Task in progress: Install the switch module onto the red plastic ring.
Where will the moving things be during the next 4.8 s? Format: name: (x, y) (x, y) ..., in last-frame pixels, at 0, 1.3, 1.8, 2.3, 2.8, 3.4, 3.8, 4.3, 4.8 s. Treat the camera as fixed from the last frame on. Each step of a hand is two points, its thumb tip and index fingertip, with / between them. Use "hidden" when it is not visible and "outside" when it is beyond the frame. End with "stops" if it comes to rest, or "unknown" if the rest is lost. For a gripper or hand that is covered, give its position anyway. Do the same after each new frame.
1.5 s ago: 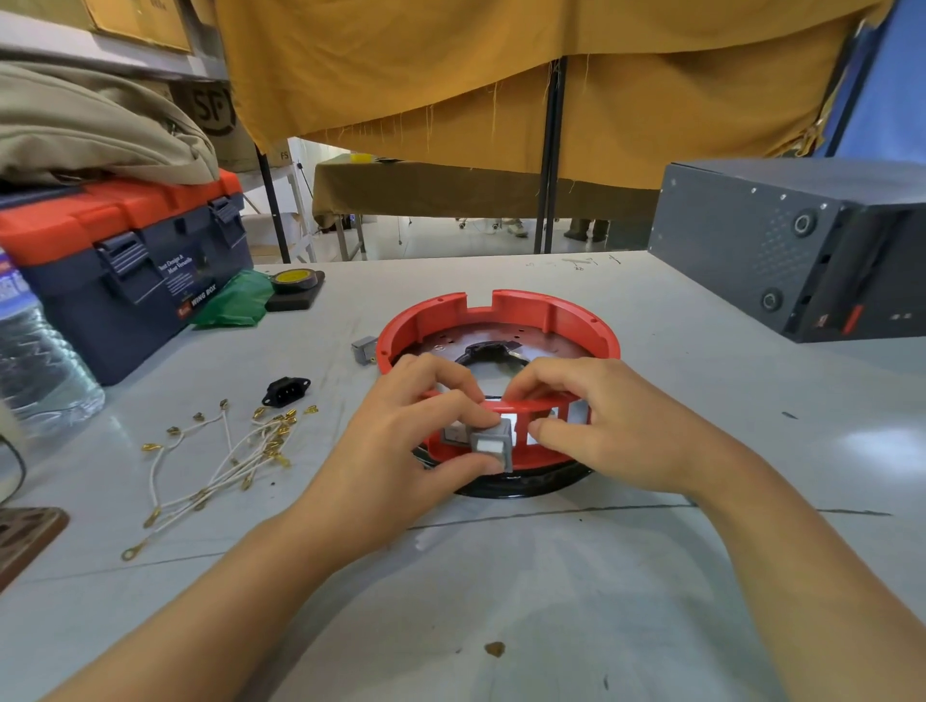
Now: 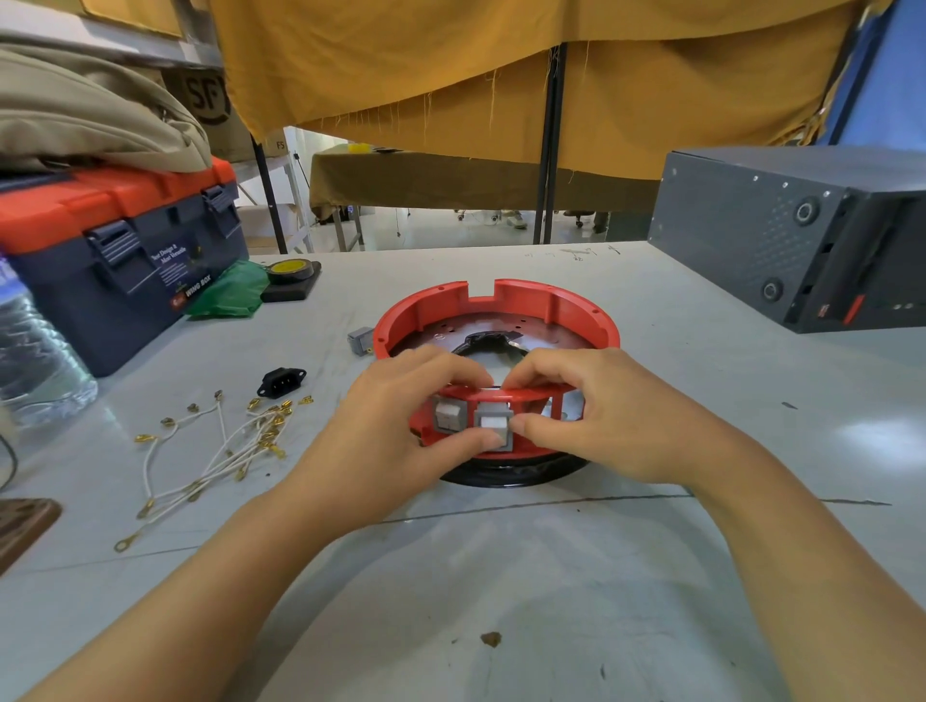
gray rocker switch module: (493, 426) (487, 432) (486, 429) (488, 429) (488, 426) (472, 389) stops
gray rocker switch module: hidden hidden hidden hidden hidden (378, 344) (372, 348) (365, 352) (421, 364)
left hand: (498, 427)/(496, 390) (477, 399)/(487, 385) (474, 400)/(487, 384) (476, 435)/(486, 384) (474, 429)/(480, 384) (354, 366)/(369, 336) (375, 357)/(396, 337) (372, 362)/(366, 332) (429, 395)/(435, 336)
right hand: (504, 416)/(492, 398) (501, 414)/(502, 401) (509, 411)/(510, 396) (506, 431)/(514, 411) (502, 429)/(513, 406) (520, 405)/(531, 374) (523, 403)/(531, 371) (543, 384)/(549, 364) (529, 381)/(516, 363)

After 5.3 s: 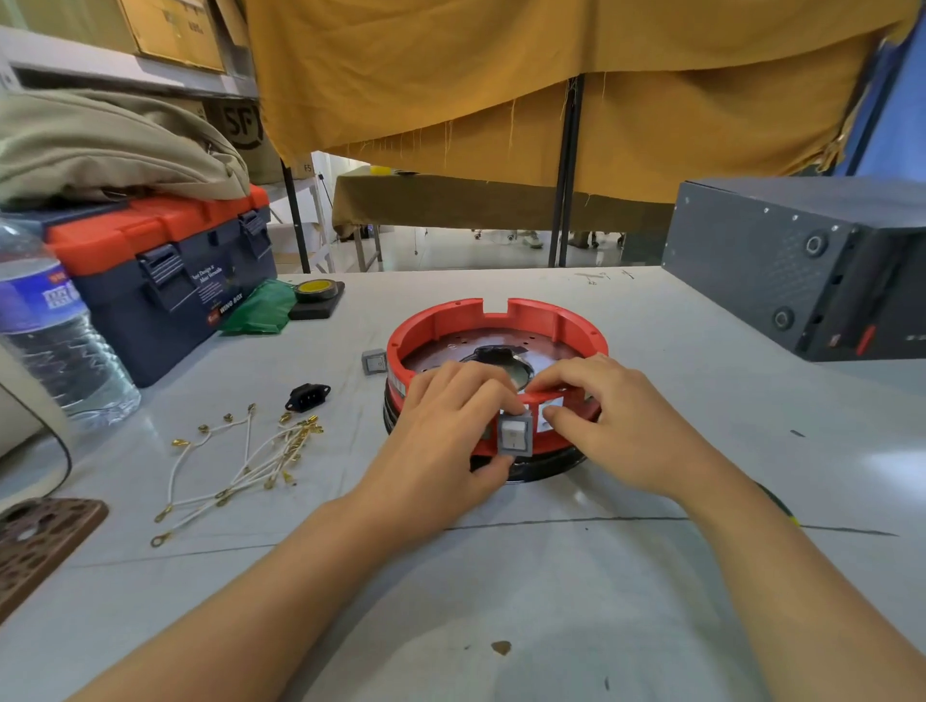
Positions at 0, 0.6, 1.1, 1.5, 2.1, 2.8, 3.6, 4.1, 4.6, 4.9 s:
left hand: (505, 451)/(516, 408) (505, 449)/(512, 407) (507, 435)/(503, 387) (508, 440)/(501, 386) (507, 455)/(505, 413) (491, 412)/(491, 387) (493, 404)/(497, 381) (491, 400)/(495, 384) (495, 440)/(494, 387) (496, 432)/(495, 388)
right hand: (541, 402)/(518, 387) (514, 419)/(509, 392) (519, 412)/(509, 388) (521, 429)/(508, 386) (520, 435)/(509, 384) (520, 413)/(511, 388) (522, 403)/(509, 389) (519, 397)/(511, 384) (518, 422)/(513, 380) (514, 418)/(515, 387)

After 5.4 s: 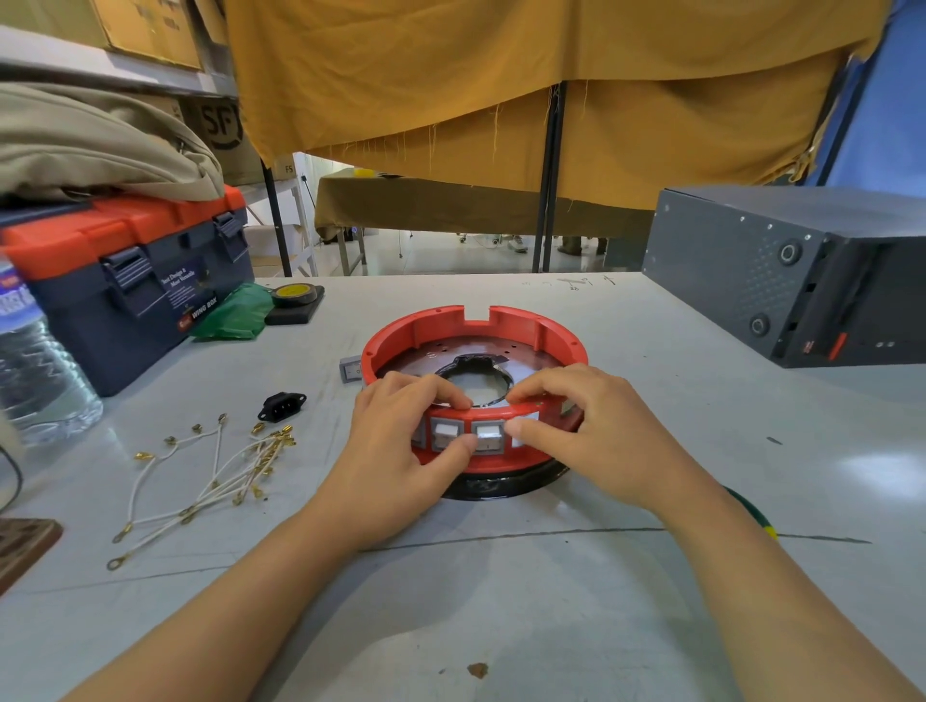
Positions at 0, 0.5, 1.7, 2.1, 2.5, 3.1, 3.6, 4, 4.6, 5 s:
gray rocker switch module: (488, 437) (430, 433) stops
gray rocker switch module: (350, 369) (350, 369) (333, 351) (328, 360) (398, 402) (489, 448) (480, 442) stops
left hand: (478, 430)/(473, 402) (346, 367)/(368, 344) (351, 349)/(349, 342) (332, 344)/(341, 331) (405, 428)/(412, 371) (489, 469)/(489, 418) (477, 464)/(480, 415) (481, 449)/(478, 400) (461, 419)/(473, 398) (458, 419)/(473, 400)
right hand: (505, 418)/(499, 394) (517, 420)/(533, 402) (514, 407)/(521, 390) (509, 399)/(515, 396) (492, 402)/(501, 402) (515, 393)/(489, 396) (498, 415)/(481, 401) (481, 422)/(477, 401) (483, 424)/(473, 402) (489, 416)/(477, 397)

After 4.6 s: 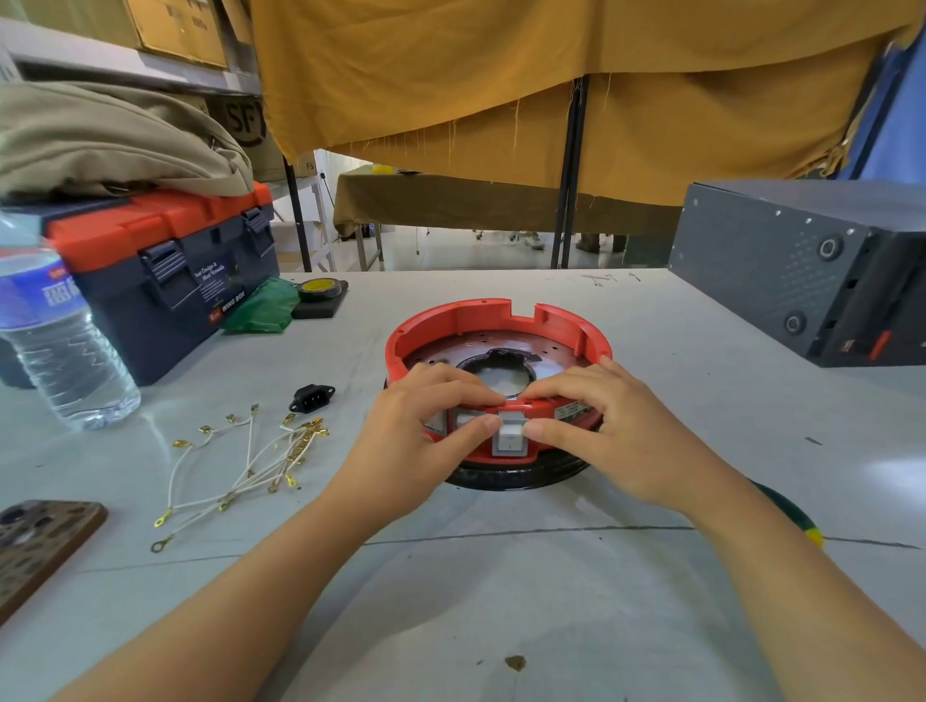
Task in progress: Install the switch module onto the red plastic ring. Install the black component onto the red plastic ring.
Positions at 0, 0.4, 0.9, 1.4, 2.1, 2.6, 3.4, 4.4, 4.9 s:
red plastic ring on black base: (499, 388) (500, 388) (500, 388) (499, 388) (499, 387) (499, 386) (494, 391) (483, 411) (479, 435)
gray rocker switch module: (509, 434) (510, 433) (509, 435) (511, 436) (519, 436) (513, 434) (514, 437) (537, 547) (537, 547)
black power socket: (311, 398) (311, 398) (311, 398) (311, 398) (311, 398) (311, 398) (311, 398) (320, 399) (312, 364)
left hand: (495, 412)/(507, 392) (492, 413)/(507, 394) (494, 409)/(510, 398) (496, 409)/(512, 400) (494, 406)/(507, 396) (495, 441)/(499, 400) (492, 429)/(504, 398) (325, 404)/(332, 378) (318, 362)/(313, 337)
right hand: (518, 418)/(508, 396) (523, 410)/(510, 391) (525, 403)/(512, 388) (523, 403)/(511, 389) (523, 401)/(514, 393) (513, 429)/(511, 387) (517, 430)/(517, 401) (547, 384)/(540, 339) (573, 402)/(545, 350)

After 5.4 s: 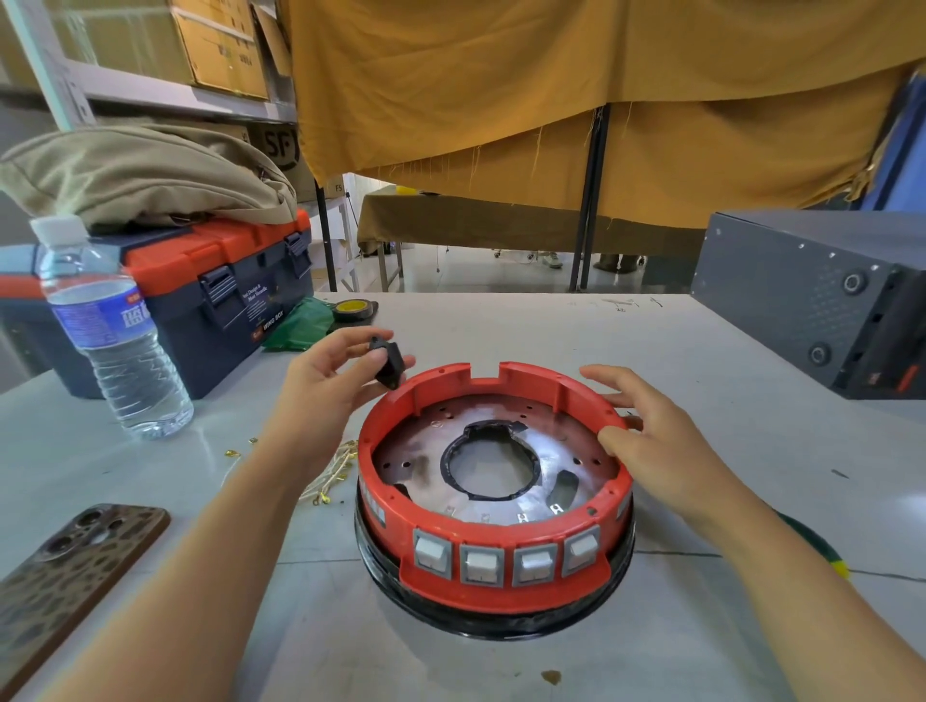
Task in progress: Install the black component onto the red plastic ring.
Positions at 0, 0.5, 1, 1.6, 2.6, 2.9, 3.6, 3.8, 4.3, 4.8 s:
red plastic ring on black base: (495, 492) (495, 514) (501, 504) stops
black power socket: (388, 363) (417, 359) (456, 325) (484, 303) (480, 357) (479, 360) (480, 361) (481, 361) (482, 368) (483, 369)
left hand: (378, 354)/(394, 336) (408, 363)/(426, 336) (451, 343)/(457, 318) (474, 293)/(476, 322) (458, 368)/(478, 351) (452, 370)/(478, 355) (450, 369)/(476, 359) (450, 369)/(476, 359) (455, 368)/(481, 364) (477, 383)/(488, 369)
right hand: (602, 433)/(569, 368) (597, 440)/(559, 395) (511, 344)/(487, 316) (485, 335)/(476, 305) (502, 369)/(479, 350) (502, 369)/(478, 352) (510, 362)/(483, 357) (510, 360)/(483, 355) (512, 366)/(482, 363) (511, 371)/(479, 372)

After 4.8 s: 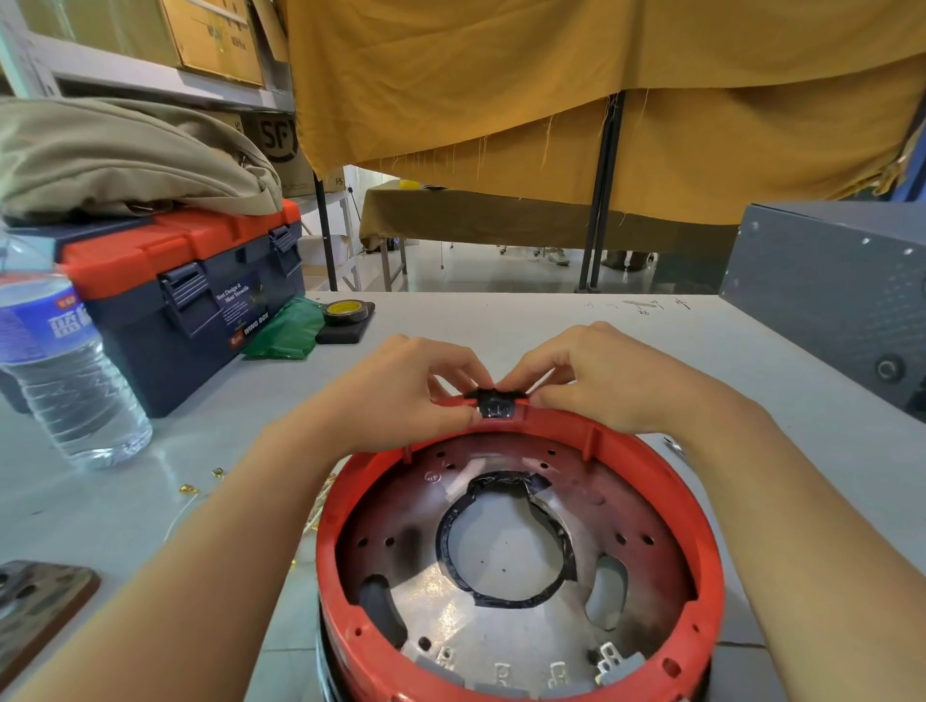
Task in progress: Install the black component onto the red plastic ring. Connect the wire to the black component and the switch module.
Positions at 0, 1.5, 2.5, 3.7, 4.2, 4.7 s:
red plastic ring on black base: (515, 554) (515, 557) (512, 557) (540, 556) (544, 561) (549, 561)
black power socket: (496, 404) (496, 414) (506, 428) stops
white wires with brass terminals: (188, 502) (188, 502) (188, 502) (295, 524) (282, 519) (275, 515)
left hand: (486, 411)/(499, 392) (477, 416)/(498, 404) (448, 403)/(472, 372) (341, 469)/(346, 468) (321, 460)/(335, 456) (303, 464)/(309, 449)
right hand: (528, 394)/(489, 396) (511, 413)/(499, 408) (556, 418)/(496, 389) (602, 437)/(558, 396) stops

